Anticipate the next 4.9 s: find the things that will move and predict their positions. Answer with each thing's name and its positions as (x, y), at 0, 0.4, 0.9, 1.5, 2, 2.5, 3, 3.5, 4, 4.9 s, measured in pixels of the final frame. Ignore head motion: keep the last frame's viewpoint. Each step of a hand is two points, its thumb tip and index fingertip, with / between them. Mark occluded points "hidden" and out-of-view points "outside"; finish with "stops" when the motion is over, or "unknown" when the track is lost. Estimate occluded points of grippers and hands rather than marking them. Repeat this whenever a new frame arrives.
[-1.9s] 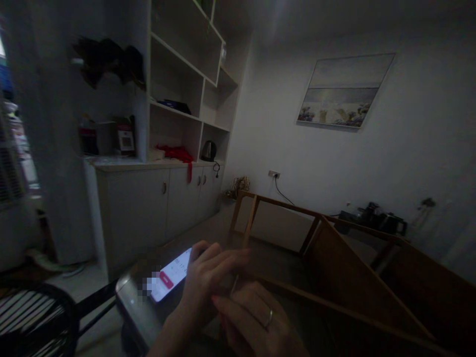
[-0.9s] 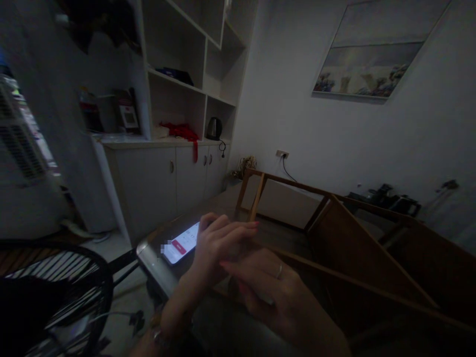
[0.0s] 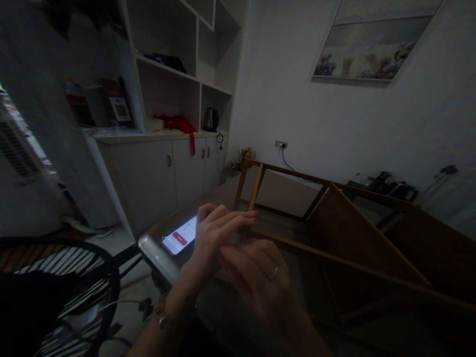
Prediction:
left hand: (250, 227)/(255, 224) (252, 228)/(254, 223) (248, 225)/(254, 224) (251, 227)/(254, 224) (253, 227)/(255, 226) (259, 228)/(254, 225) (258, 227)/(254, 224) (261, 230)/(255, 224) (258, 230)/(257, 226) (256, 228)/(255, 227)
right hand: (227, 262)/(223, 256) (227, 262)/(224, 265) (232, 269)/(221, 260) (241, 260)/(240, 266) (242, 254)/(246, 278) (238, 254)/(243, 264) (234, 261)/(235, 258) (232, 265)/(234, 254) (245, 265)/(234, 256) (235, 255)/(232, 254)

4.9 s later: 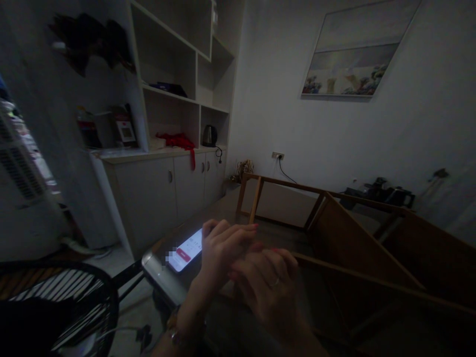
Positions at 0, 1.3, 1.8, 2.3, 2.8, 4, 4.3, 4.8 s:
right hand: (239, 266)/(236, 266) (234, 281)/(238, 286) (245, 277)/(246, 273) (234, 278)/(235, 274) (238, 272)/(229, 260) (239, 276)/(242, 283) (244, 275)/(237, 276) (242, 278)/(234, 275)

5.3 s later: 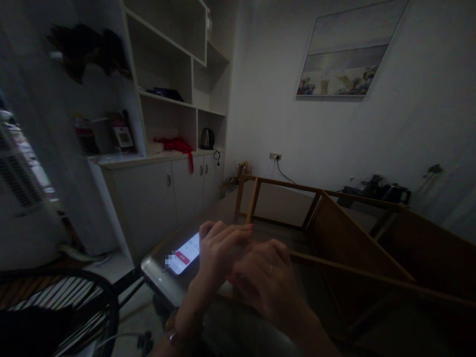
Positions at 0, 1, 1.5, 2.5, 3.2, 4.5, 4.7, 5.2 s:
right hand: (233, 273)/(235, 276) (240, 271)/(228, 262) (241, 270)/(229, 260) (241, 277)/(228, 267) (244, 275)/(239, 273) (233, 269)/(237, 279) (233, 272)/(234, 275) (234, 273)/(231, 274)

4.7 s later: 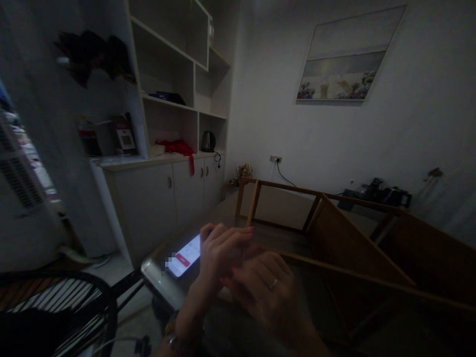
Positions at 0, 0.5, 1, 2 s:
right hand: (234, 274)/(234, 278) (235, 275)/(231, 276) (234, 282)/(222, 268) (238, 280)/(233, 282)

